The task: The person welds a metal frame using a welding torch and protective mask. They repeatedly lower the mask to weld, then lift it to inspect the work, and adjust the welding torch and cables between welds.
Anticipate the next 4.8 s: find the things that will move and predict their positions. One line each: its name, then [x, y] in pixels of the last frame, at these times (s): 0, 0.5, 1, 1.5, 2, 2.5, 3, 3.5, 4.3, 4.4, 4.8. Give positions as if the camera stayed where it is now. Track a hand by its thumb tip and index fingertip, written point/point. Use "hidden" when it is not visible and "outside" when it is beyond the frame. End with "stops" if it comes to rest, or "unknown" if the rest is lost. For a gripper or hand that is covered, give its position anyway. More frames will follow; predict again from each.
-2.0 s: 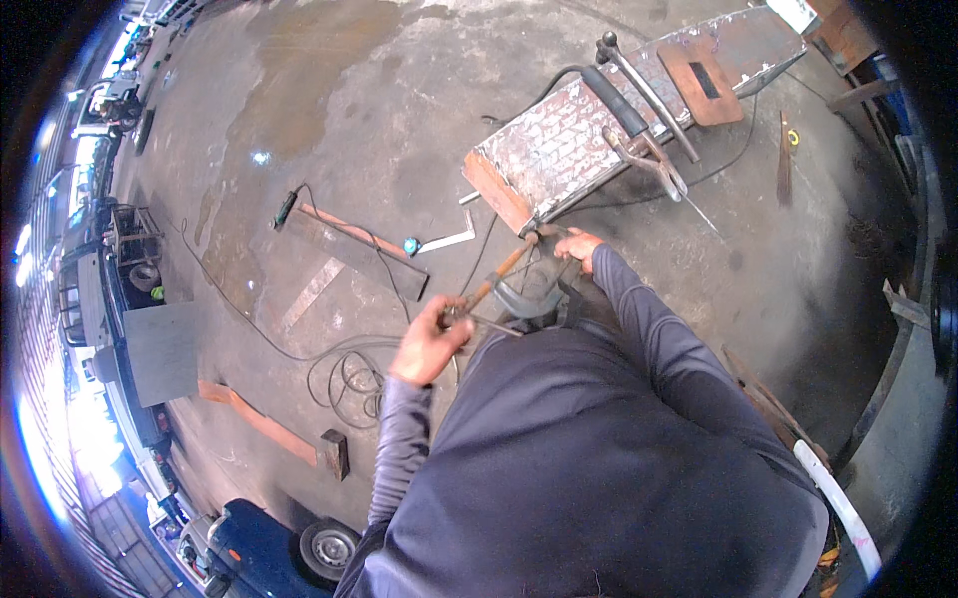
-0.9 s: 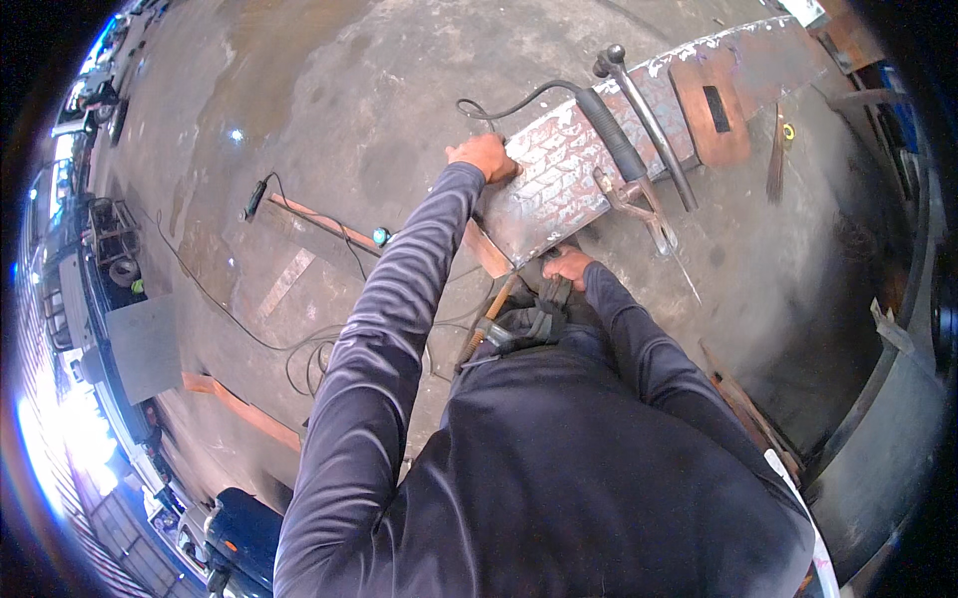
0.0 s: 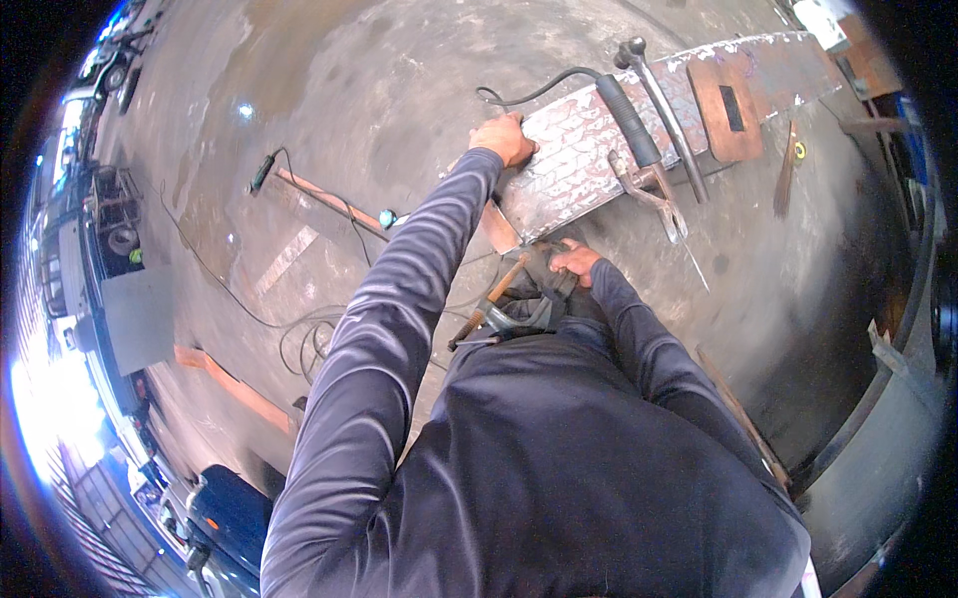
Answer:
gray C-clamp with rusty screw: [512, 305] [522, 302] [514, 304] [519, 306] [518, 294] [508, 296] [507, 298] [492, 300] [486, 299] stops
left hand: [541, 146]/[524, 119] [487, 138]/[471, 111] [481, 314]/[486, 283] [483, 325]/[483, 289] [460, 333]/[458, 287] [456, 307]/[450, 283] [404, 310]/[405, 291] [448, 364]/[440, 353] [428, 345]/[420, 329] [420, 341]/[416, 330] [402, 336]/[415, 333]
right hand: [556, 266]/[554, 254] [552, 257]/[558, 241] [549, 265]/[546, 251] [546, 275]/[539, 269] [554, 269]/[544, 267] [549, 273]/[540, 265] [550, 265]/[543, 258] [546, 259]/[547, 242] [546, 259]/[566, 234] [544, 257]/[561, 233] [542, 257]/[552, 237]

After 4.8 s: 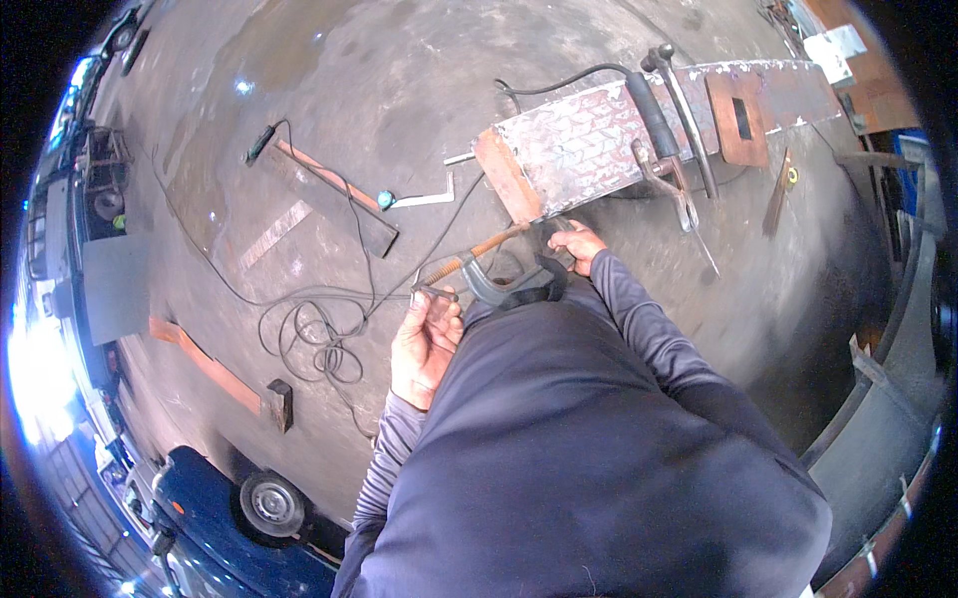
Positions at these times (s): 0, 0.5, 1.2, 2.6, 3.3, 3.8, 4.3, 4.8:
gray C-clamp with rusty screw: [495, 275] [497, 265] [507, 257] [501, 269] [498, 268] [487, 264] [476, 257] [496, 277]
left hand: [421, 298]/[434, 296] [448, 278]/[452, 277] [445, 287]/[445, 261] [461, 238]/[459, 226] [446, 263]/[448, 253] [463, 245]/[470, 259] [449, 278]/[415, 236] [457, 280]/[472, 277]
right hand: [552, 240]/[560, 224] [545, 242]/[552, 226] [542, 242]/[540, 236] [541, 246]/[534, 235] [537, 244]/[534, 234] [526, 235]/[526, 230] [523, 235]/[524, 227] [538, 239]/[534, 239]

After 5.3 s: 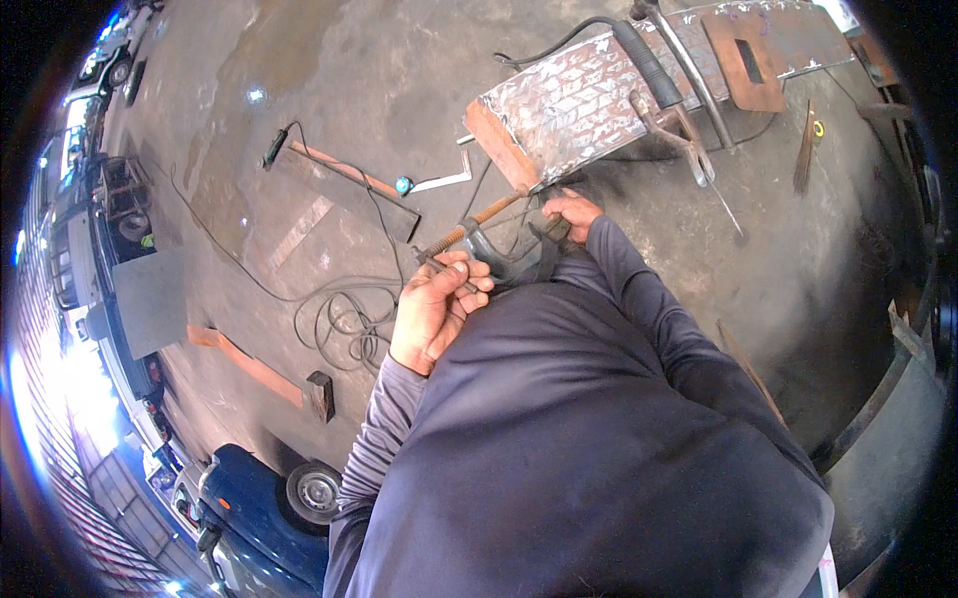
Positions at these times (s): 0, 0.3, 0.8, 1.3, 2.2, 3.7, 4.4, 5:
gray C-clamp with rusty screw: [500, 250] [499, 250] [507, 248] [511, 246] [508, 243] [523, 234] [495, 226] [492, 230]
left hand: [458, 265]/[470, 258] [448, 284]/[451, 272] [432, 270]/[423, 244] [391, 235]/[404, 238] [454, 209]/[448, 198] [487, 228]/[489, 213] [485, 218]/[488, 203] [483, 220]/[483, 203]
right hand: [550, 221]/[542, 203] [547, 223]/[538, 208] [549, 209]/[548, 200] [549, 207]/[548, 207] [553, 210]/[553, 210] [564, 204]/[563, 207] [405, 203]/[395, 208] [443, 157]/[443, 163]

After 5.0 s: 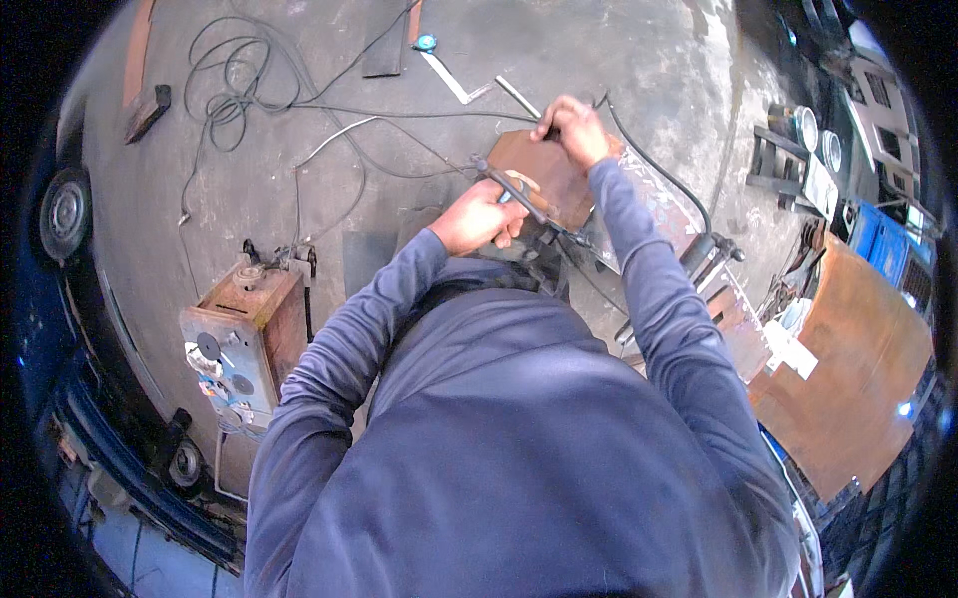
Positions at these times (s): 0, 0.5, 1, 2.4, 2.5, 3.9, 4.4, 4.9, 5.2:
gray C-clamp with rusty screw: [516, 217] [483, 213] [471, 221] [485, 220] [484, 218] hidden [511, 215] [520, 239] [515, 239]
left hand: [525, 206]/[536, 193] [496, 208]/[500, 200] [469, 185]/[482, 178] [512, 194]/[521, 185] [510, 189]/[518, 182] [518, 214]/[530, 188] [508, 218]/[519, 209] [537, 214]/[543, 202] [529, 204]/[535, 194]
right hand: [551, 122]/[546, 125] [583, 122]/[575, 120] [543, 250]/[540, 246] [530, 228]/[531, 218] [531, 229]/[532, 218] [496, 227]/[502, 206] [520, 234]/[527, 205] [574, 126]/[570, 106] [522, 174]/[566, 161]

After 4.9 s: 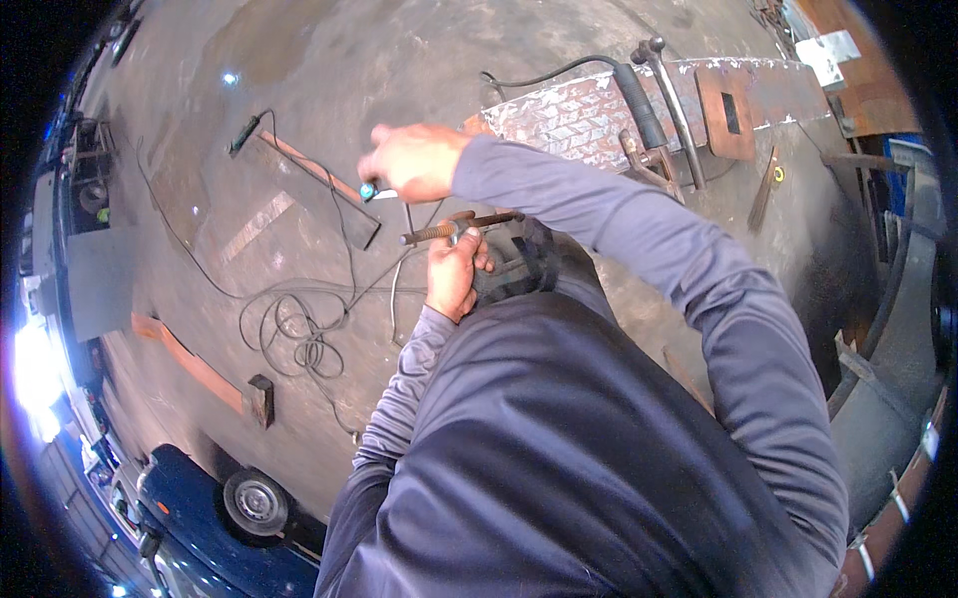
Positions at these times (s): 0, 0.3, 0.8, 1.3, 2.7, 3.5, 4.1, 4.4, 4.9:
gray C-clamp with rusty screw: [489, 254] [473, 263] [490, 275] [497, 257] [462, 259] [465, 255] [479, 247] stops
left hand: [475, 230]/[475, 216] [469, 229]/[471, 216] [478, 239]/[483, 233] [465, 230]/[465, 219] [371, 274]/[380, 268] [405, 260]/[412, 237] [399, 247]/[392, 216] [368, 233]/[397, 240] [402, 220]/[402, 220]
right hand: [393, 181]/[382, 174] [398, 243]/[421, 198] [404, 283]/[395, 280] [566, 244]/[571, 230] [516, 237]/[511, 221] [520, 230]/[517, 214] stops

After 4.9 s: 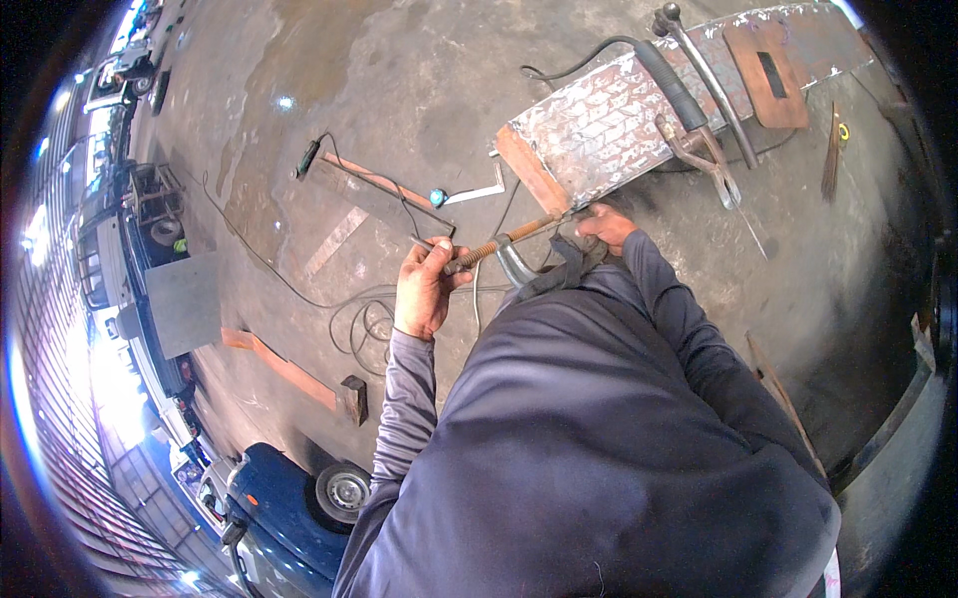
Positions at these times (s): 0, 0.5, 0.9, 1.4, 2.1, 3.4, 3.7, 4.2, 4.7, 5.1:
left hand: [445, 244]/[448, 242] [476, 259]/[479, 246] [443, 258]/[439, 244] [452, 238]/[496, 252] [478, 286]/[488, 262] [440, 292]/[447, 273] [443, 279]/[455, 274] [449, 250]/[456, 246] [463, 250]/[459, 225] [468, 217]/[447, 203]
right hand: [577, 228]/[574, 216] [581, 230]/[573, 214] [579, 229]/[574, 216] [578, 230]/[574, 215] [580, 230]/[576, 222] [590, 230]/[590, 230] [589, 230]/[593, 233] [590, 230]/[592, 231] [586, 229]/[586, 232] [590, 225]/[599, 214]

